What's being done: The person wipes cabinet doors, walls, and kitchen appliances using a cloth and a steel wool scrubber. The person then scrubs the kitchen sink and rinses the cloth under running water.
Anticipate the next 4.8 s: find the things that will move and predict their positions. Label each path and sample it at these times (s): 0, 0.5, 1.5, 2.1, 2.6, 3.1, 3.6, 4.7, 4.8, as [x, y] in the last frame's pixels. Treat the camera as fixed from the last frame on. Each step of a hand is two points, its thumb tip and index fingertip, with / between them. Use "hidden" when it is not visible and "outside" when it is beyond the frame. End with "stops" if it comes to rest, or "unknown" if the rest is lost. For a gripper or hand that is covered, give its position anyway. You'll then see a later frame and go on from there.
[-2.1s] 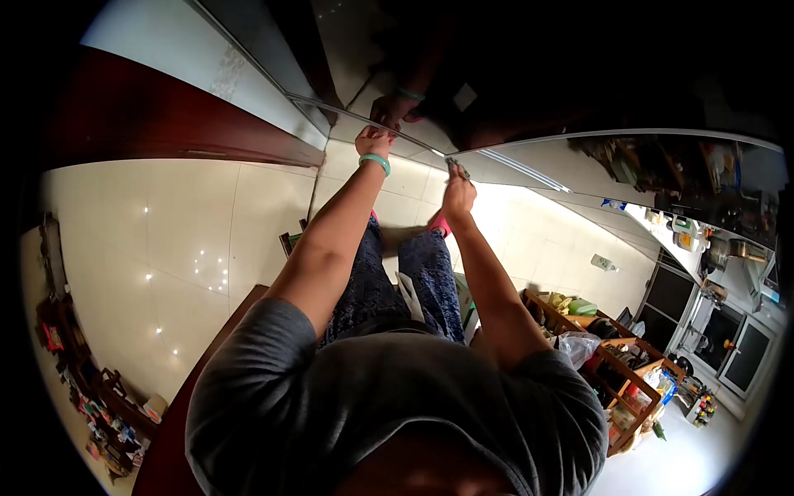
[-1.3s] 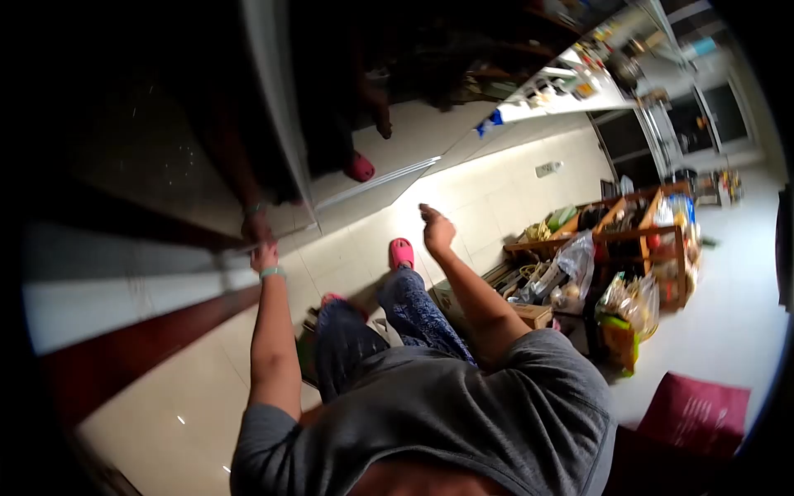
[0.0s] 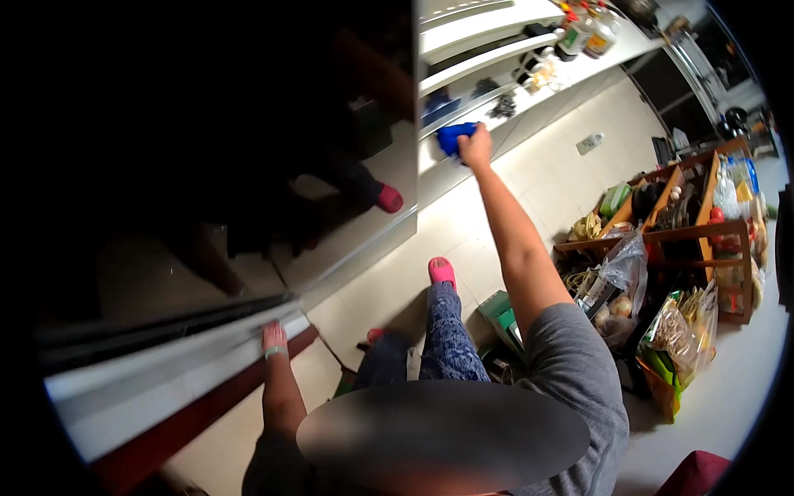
blue cloth: [455, 138] [362, 327] [279, 340] [276, 331] [313, 323] [313, 321] [349, 335] [261, 348] [240, 365]
glossy black cabinet door: [149, 332] [155, 333] [186, 325] [186, 327] [182, 334] [186, 328] [181, 327] [100, 344] [88, 349]
left hand: [262, 326]/[267, 318] [275, 316]/[274, 315] [273, 324]/[268, 316] [266, 330]/[267, 317] [262, 337]/[265, 321] [265, 337]/[270, 319] [259, 337]/[266, 318] [242, 340]/[261, 315] [246, 341]/[259, 316]
right hand: [462, 135]/[474, 125] [375, 321]/[371, 320] [288, 350]/[279, 341] [283, 339]/[274, 327] [319, 326]/[312, 316] [313, 329]/[309, 313] [360, 322]/[360, 314] [258, 358]/[256, 344] [240, 374]/[235, 363]

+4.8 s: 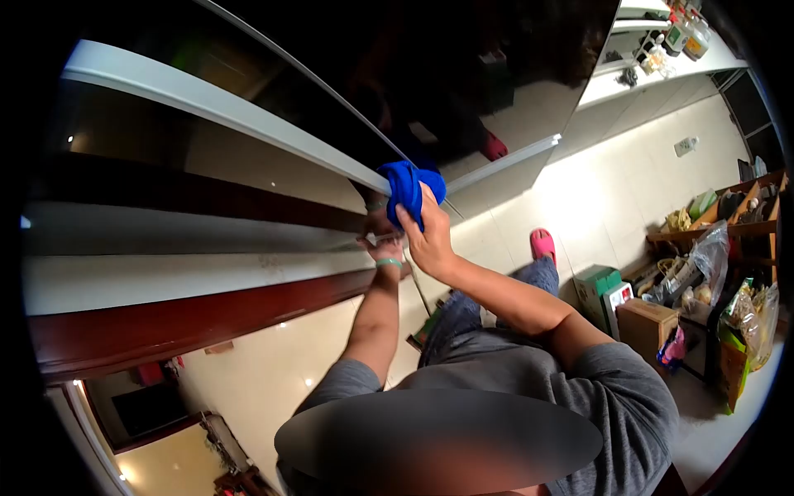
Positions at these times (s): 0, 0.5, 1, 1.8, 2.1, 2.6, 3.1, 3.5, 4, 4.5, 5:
blue cloth: [412, 191] hidden [304, 149] [428, 210] [454, 227] [419, 263] [366, 235] [443, 195] [460, 205] [443, 214] [467, 194]
glossy black cabinet door: [198, 146] [145, 93] [206, 90] [312, 168] stops
glossy black cabinet door: [459, 68] [459, 68] [459, 68] [459, 68] [459, 68] [459, 68] [459, 68] [459, 68] [436, 58] [378, 86] [401, 46]
left hand: [358, 239]/[380, 214] [360, 238]/[382, 223] [360, 244]/[381, 226] [390, 274]/[410, 256] [400, 263]/[422, 249] [411, 256]/[415, 253] [383, 225]/[373, 228] [459, 196]/[452, 194] [477, 206]/[474, 188] [455, 204]/[455, 196] [468, 204]/[462, 191]

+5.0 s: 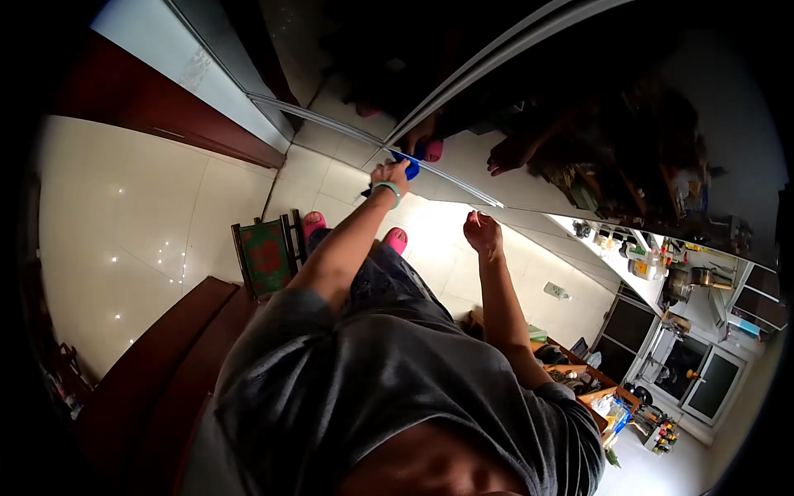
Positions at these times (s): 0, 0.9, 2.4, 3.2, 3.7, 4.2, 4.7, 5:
blue cloth: [402, 169] [378, 170] [370, 180] [380, 171] [374, 178] [355, 190] stops
glossy black cabinet door: [608, 130] [606, 146] [511, 172] [547, 172] [503, 160] [569, 84] [551, 40] [559, 67]
left hand: [395, 177]/[401, 162] [373, 184]/[377, 161] [388, 192]/[390, 175] [404, 187]/[407, 158] [377, 186]/[384, 168] [362, 182]/[365, 172] [355, 180]/[351, 163] [353, 180]/[357, 169]
right hand: [479, 216]/[477, 212] [436, 180]/[431, 176] [508, 92]/[575, 72] [558, 71]/[604, 82] [533, 71]/[569, 77] [599, 257]/[605, 251] [575, 225]/[586, 227] [580, 241]/[580, 235]

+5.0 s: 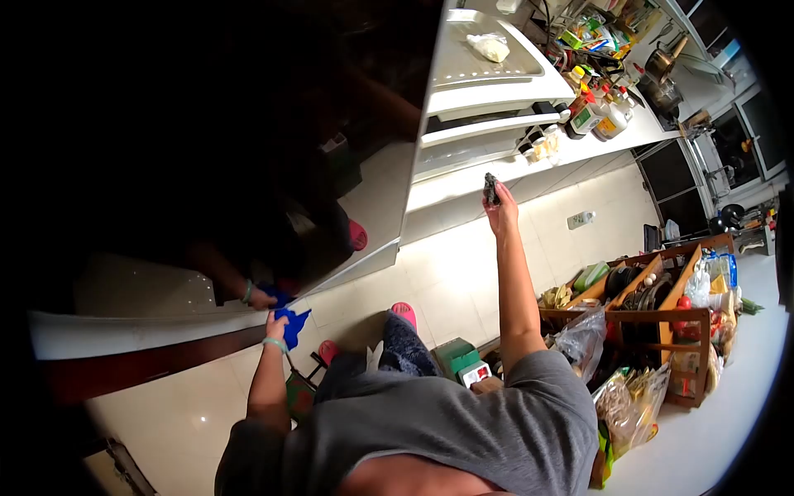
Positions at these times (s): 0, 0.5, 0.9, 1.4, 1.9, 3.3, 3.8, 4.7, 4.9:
steel wool scrubber: [491, 190] [258, 358] [237, 345] hidden hidden hidden [176, 360] [153, 368] [117, 377]
blue cloth: [292, 326] [297, 318] [301, 321] [305, 312] [305, 307] [312, 309] [296, 322] [286, 324] [287, 327]
glossy black cabinet door: [236, 149] [381, 157] [377, 244] [357, 241] [315, 243] [300, 219] [309, 220] [283, 225] [295, 218]
left hand: [286, 320]/[283, 310] [296, 316]/[295, 296] [308, 324]/[304, 311] [312, 316]/[308, 308] [310, 312]/[306, 303] [316, 309]/[312, 296] [302, 326]/[293, 302] [288, 322]/[284, 302] [291, 325]/[291, 306]
right hand: [495, 187]/[494, 181] [265, 362]/[252, 352] [248, 353]/[234, 346] [269, 317]/[270, 318] [306, 307]/[304, 305] [287, 295]/[285, 292] [170, 351]/[156, 318] [147, 355]/[131, 326] [117, 365]/[108, 352]

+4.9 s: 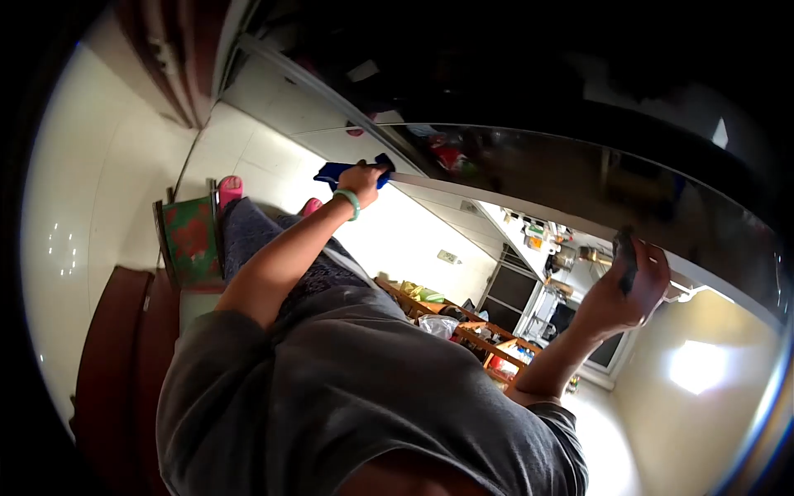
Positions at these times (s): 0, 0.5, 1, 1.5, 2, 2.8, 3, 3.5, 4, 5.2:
steel wool scrubber: [624, 252] [467, 207] [511, 238] [521, 261] [555, 328] [534, 309] [563, 314] [520, 285] [405, 241] [743, 365]
blue cloth: [355, 175] [356, 179] [364, 189] [374, 200] [410, 247] [433, 250] [430, 242] [425, 233] [416, 220] [421, 213]
glossy black cabinet door: [571, 219] [571, 233] [573, 258] [580, 257] [583, 260] [554, 256] [557, 250] [551, 242] [552, 231] [630, 264]
left hand: [370, 180]/[387, 167] [368, 189]/[382, 176] [370, 203]/[375, 195] [385, 218]/[383, 209] [414, 265]/[402, 241] [427, 258]/[429, 250] [420, 252]/[424, 247] [420, 234]/[432, 236] [418, 219]/[430, 221] [416, 219]/[422, 219]
right hand: [625, 248]/[632, 229] [480, 221]/[477, 202] [526, 251]/[527, 229] [517, 263]/[537, 257] [549, 324]/[569, 327] [531, 310]/[541, 313] [554, 323]/[565, 322] [506, 298]/[508, 297] [398, 242]/[406, 244] [739, 357]/[734, 363]

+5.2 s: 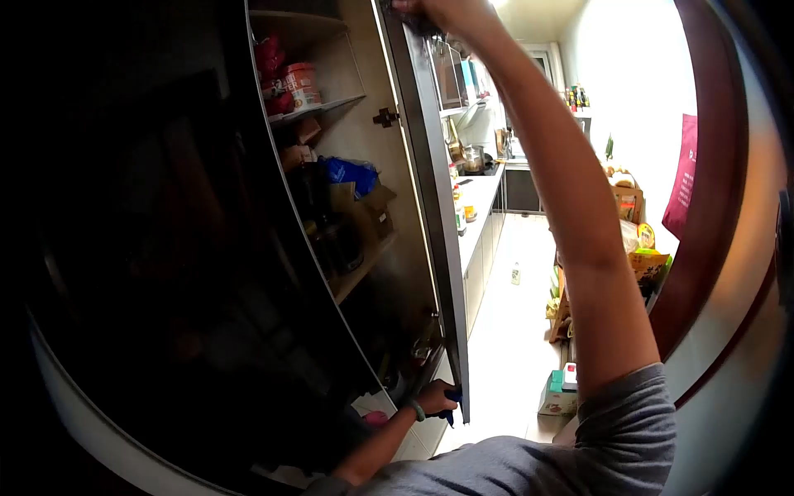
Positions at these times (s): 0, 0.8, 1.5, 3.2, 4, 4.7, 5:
steel wool scrubber: [419, 21] [452, 209] [537, 308] [524, 295] [512, 306] [543, 332] [560, 349]
blue cloth: [452, 401] [452, 394] [427, 400] hidden [396, 390] [461, 427] [401, 360]
glossy black cabinet door: [432, 186] [435, 217] [396, 301] [339, 242] [381, 277] [401, 309] [401, 309]
left hand: [456, 406]/[458, 395] [457, 403]/[453, 402] [436, 391]/[407, 393] outside/[277, 8] [400, 381]/[393, 395] [460, 415]/[452, 419] [411, 361]/[403, 356]
right hand: [418, 39]/[429, 39] [441, 193]/[440, 183] [535, 296]/[532, 291] [521, 283]/[517, 284] [509, 296]/[504, 296] [541, 320]/[536, 318] [558, 337]/[554, 335]

